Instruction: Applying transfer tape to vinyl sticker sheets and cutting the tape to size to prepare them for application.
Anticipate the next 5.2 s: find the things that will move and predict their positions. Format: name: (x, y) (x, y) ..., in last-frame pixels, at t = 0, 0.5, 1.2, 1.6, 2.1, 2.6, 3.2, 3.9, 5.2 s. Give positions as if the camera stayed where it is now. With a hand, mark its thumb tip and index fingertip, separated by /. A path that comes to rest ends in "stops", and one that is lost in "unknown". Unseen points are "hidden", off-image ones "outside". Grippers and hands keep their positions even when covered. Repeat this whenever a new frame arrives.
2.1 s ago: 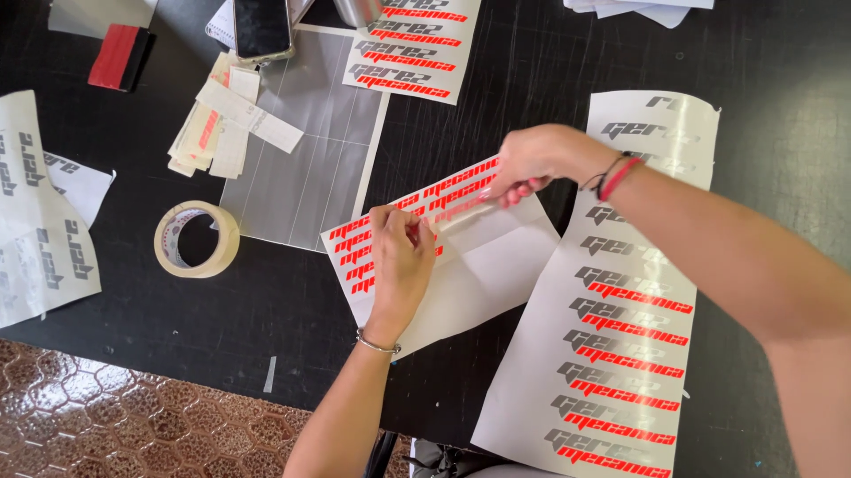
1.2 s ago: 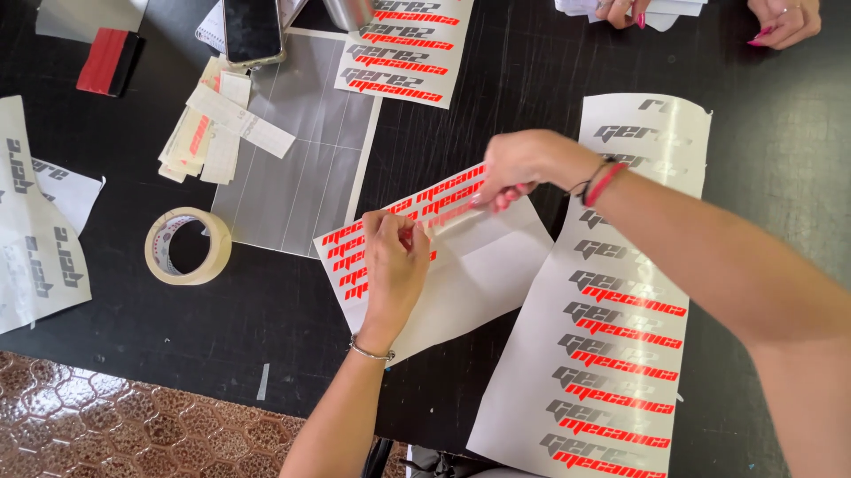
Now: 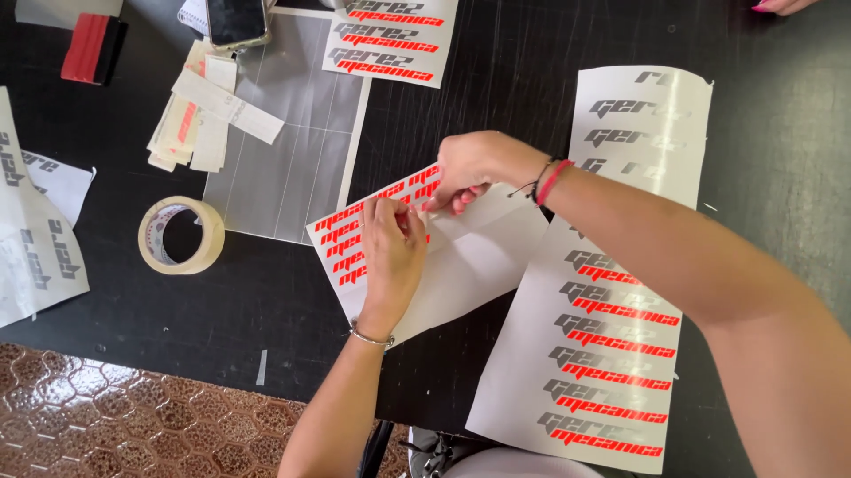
strip of transfer tape: (443, 214) (464, 184) (464, 180) (466, 179) (475, 176) (562, 218) (665, 250) (637, 250) (636, 249)
sheet of red mecanica lettering: (433, 250) (433, 250) (436, 236) (436, 236) (437, 235) (430, 248) (414, 236) stops
red mecanica vinyl decal: (433, 197) (433, 197) (488, 190) (494, 189) (515, 184) outside (770, 258) (716, 221) (710, 202)
left hand: (406, 214)/(407, 216) (414, 215)/(413, 215) (418, 198)/(421, 194) (419, 200)/(423, 196) (425, 204)/(432, 194) (542, 226)/(542, 222) (589, 235)/(574, 247) (567, 238)/(557, 249) (564, 235)/(561, 244)
right hand: (432, 210)/(453, 212) (504, 171)/(520, 174) (509, 168)/(525, 172) (512, 168)/(526, 172) (525, 166)/(538, 172) (591, 179)/(577, 179) (741, 253)/(747, 262) (702, 260)/(710, 275) (698, 255)/(706, 270)

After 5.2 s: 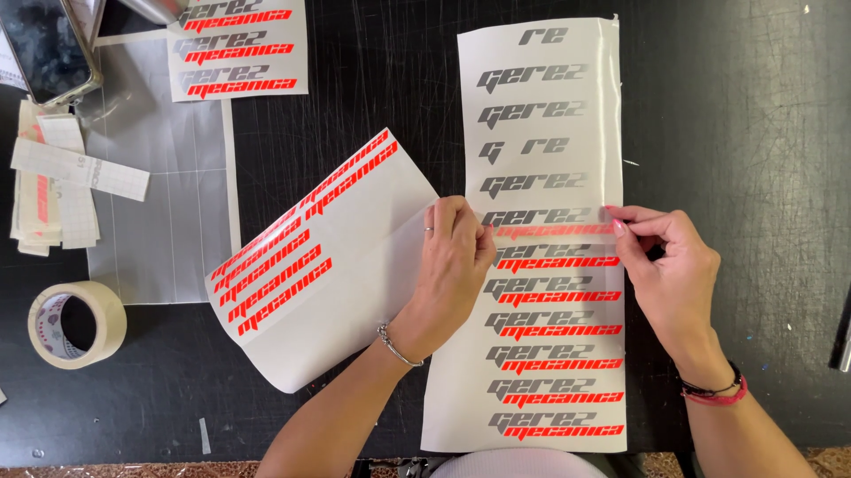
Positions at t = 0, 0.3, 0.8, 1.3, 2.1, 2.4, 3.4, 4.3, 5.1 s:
right hand: (620, 225)/(630, 240) (620, 226)/(629, 237) (619, 224)/(629, 237) (620, 225)/(629, 238) (618, 225)/(627, 238) (619, 226)/(626, 237) (621, 225)/(625, 237) (640, 225)/(621, 223) (495, 274)/(495, 231)

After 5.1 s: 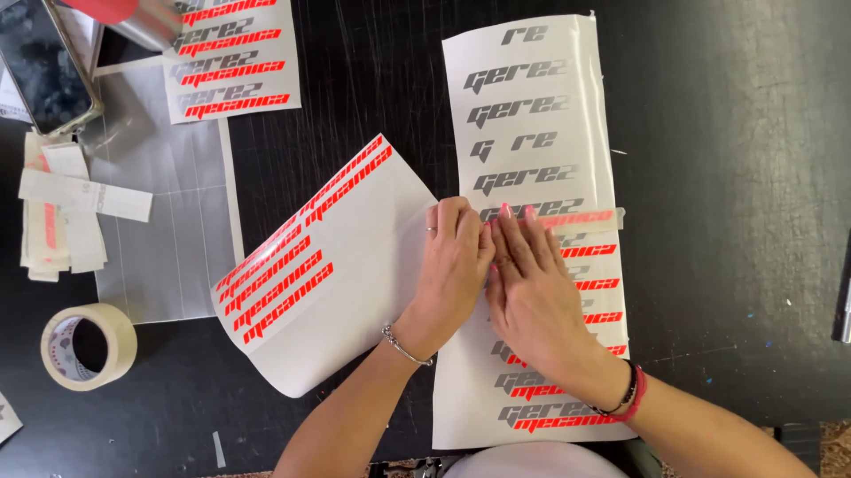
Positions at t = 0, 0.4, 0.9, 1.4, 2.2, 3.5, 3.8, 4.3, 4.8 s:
strip of transfer tape: (561, 222) (545, 225) (544, 227) (550, 228) (549, 227) (547, 226) (541, 225) (545, 227) (548, 227)
right hand: (492, 269)/(489, 227) (576, 257)/(568, 219) (580, 252)/(579, 215) (522, 272)/(521, 230) (545, 267)/(561, 230) (602, 258)/(575, 230) (543, 264)/(512, 247) (575, 264)/(522, 216) (636, 261)/(604, 218)

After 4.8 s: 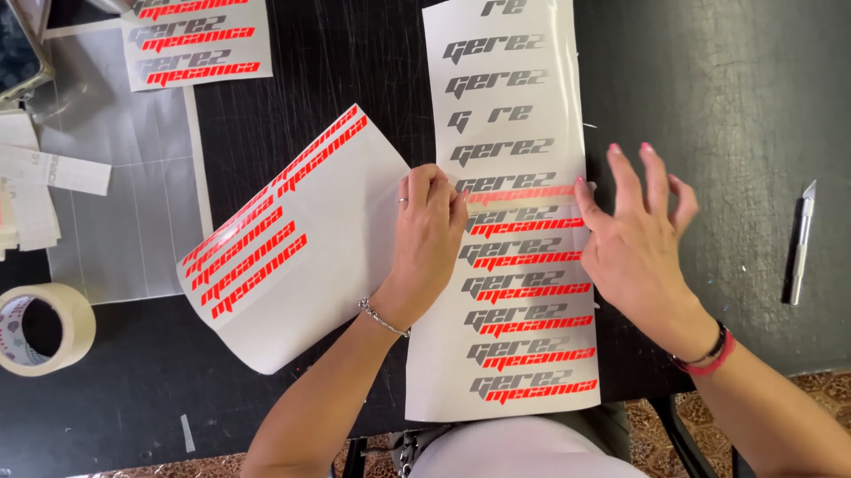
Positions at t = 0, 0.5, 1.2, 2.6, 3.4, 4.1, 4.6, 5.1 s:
strip of transfer tape: (525, 197) (562, 196) (565, 192) (510, 201) (516, 202) (520, 206) (531, 202) (540, 207)
left hand: (454, 194)/(452, 209) (457, 206)/(468, 209) (460, 211)/(462, 200) (478, 216)/(479, 187) (474, 220)/(487, 184) (498, 230)/(504, 186) (512, 235)/(511, 183) (513, 239)/(515, 189)
right hand: (609, 229)/(579, 188) (475, 196)/(479, 215) (476, 206)/(487, 222) (498, 201)/(511, 222) (521, 206)/(525, 217) (535, 211)/(539, 223) (557, 208)/(558, 218) (567, 214)/(573, 224)

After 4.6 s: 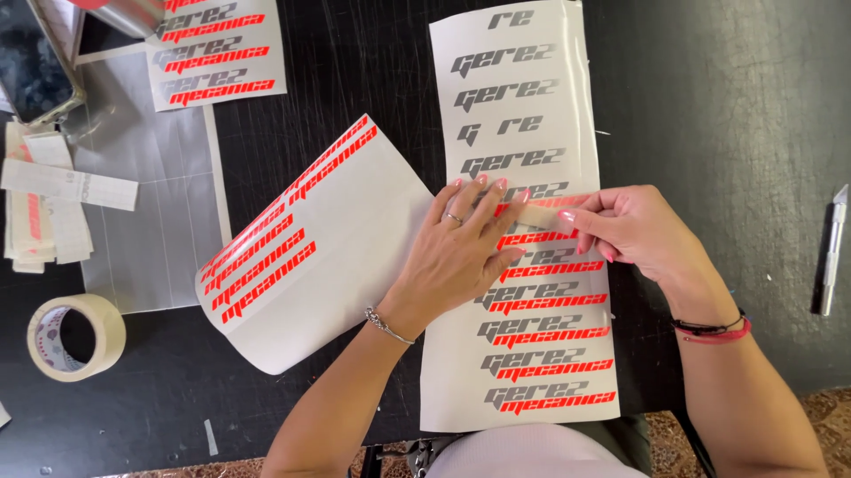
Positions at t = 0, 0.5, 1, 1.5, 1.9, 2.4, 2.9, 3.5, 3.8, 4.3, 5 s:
strip of transfer tape: (544, 212) (553, 217) (562, 217) (570, 219) (582, 219) (588, 220) (592, 225) (600, 225) (609, 225) (618, 227) (629, 228)
left hand: (524, 247)/(523, 195) (525, 251)/(527, 201) (544, 256)/(543, 192) (541, 252)/(541, 199) (540, 250)/(540, 201) (556, 262)/(557, 199) (550, 257)/(551, 202) (562, 252)/(562, 199) (557, 256)/(565, 199) (563, 247)/(575, 198) (578, 253)/(593, 195)
right hand: (570, 219)/(572, 228) (581, 225)/(587, 234) (583, 220)/(598, 241) (598, 225)/(613, 247) (622, 226)/(635, 248) (625, 228)/(639, 252) (632, 233)/(641, 255) (640, 232)/(652, 254) (652, 234)/(666, 256) (658, 237)/(678, 261) (673, 239)/(692, 265)

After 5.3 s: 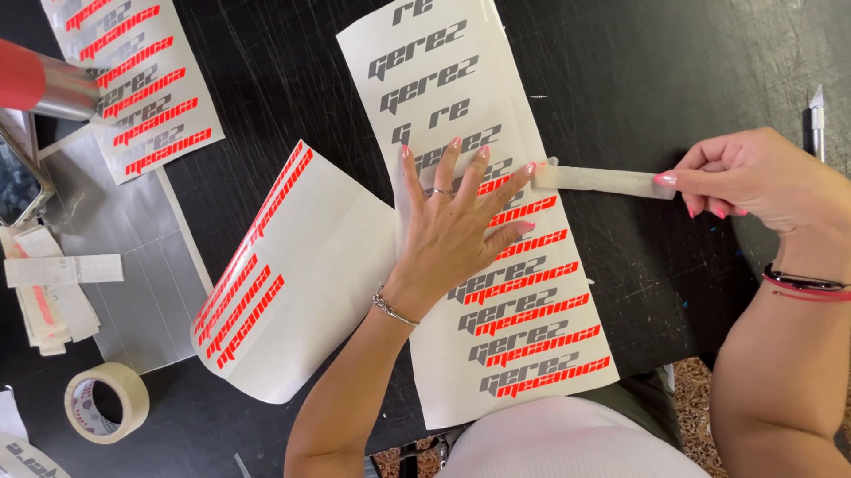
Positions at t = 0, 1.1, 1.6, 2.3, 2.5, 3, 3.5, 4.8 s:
strip of transfer tape: (602, 181) (710, 167) (528, 388) (469, 358) (459, 358) (438, 361) (444, 382) (291, 193)
left hand: (534, 228)/(531, 166) (533, 226)/(520, 173) (541, 412)/(516, 354) (459, 372)/(445, 357) (435, 335)/(435, 318) (419, 335)/(410, 327) (417, 393)/(400, 396) (263, 237)/(269, 246)
right hand: (660, 181)/(674, 198) (750, 164)/(770, 186) (539, 380)/(561, 409) (504, 335)/(495, 333) (530, 367)/(510, 399) (501, 421)/(472, 413) (492, 360)/(469, 329) (318, 142)/(320, 136)

